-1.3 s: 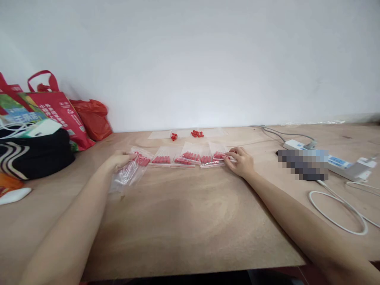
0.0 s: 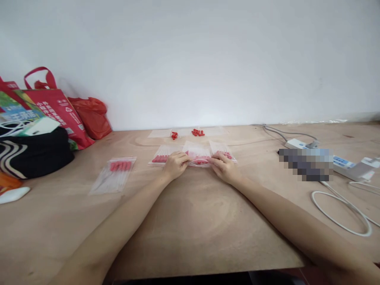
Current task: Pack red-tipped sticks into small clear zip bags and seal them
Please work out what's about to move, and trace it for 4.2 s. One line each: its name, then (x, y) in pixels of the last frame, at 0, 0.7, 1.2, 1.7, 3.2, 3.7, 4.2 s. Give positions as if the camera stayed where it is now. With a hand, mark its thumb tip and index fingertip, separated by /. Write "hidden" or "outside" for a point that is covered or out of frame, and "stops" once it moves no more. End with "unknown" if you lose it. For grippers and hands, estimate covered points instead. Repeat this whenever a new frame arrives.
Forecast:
clear zip bag of red-tipped sticks: (199, 154) (201, 155) (201, 156) (199, 156) (117, 173) (116, 172) (115, 170)
left hand: (189, 160)/(192, 162) (187, 167)/(193, 165) (189, 167)/(193, 166) (193, 170)/(198, 168) (130, 156)/(115, 156) unknown
right hand: (213, 165)/(207, 160) (215, 164)/(211, 164) (215, 163)/(211, 163) (201, 168)/(197, 167) (211, 165)/(215, 163) stops

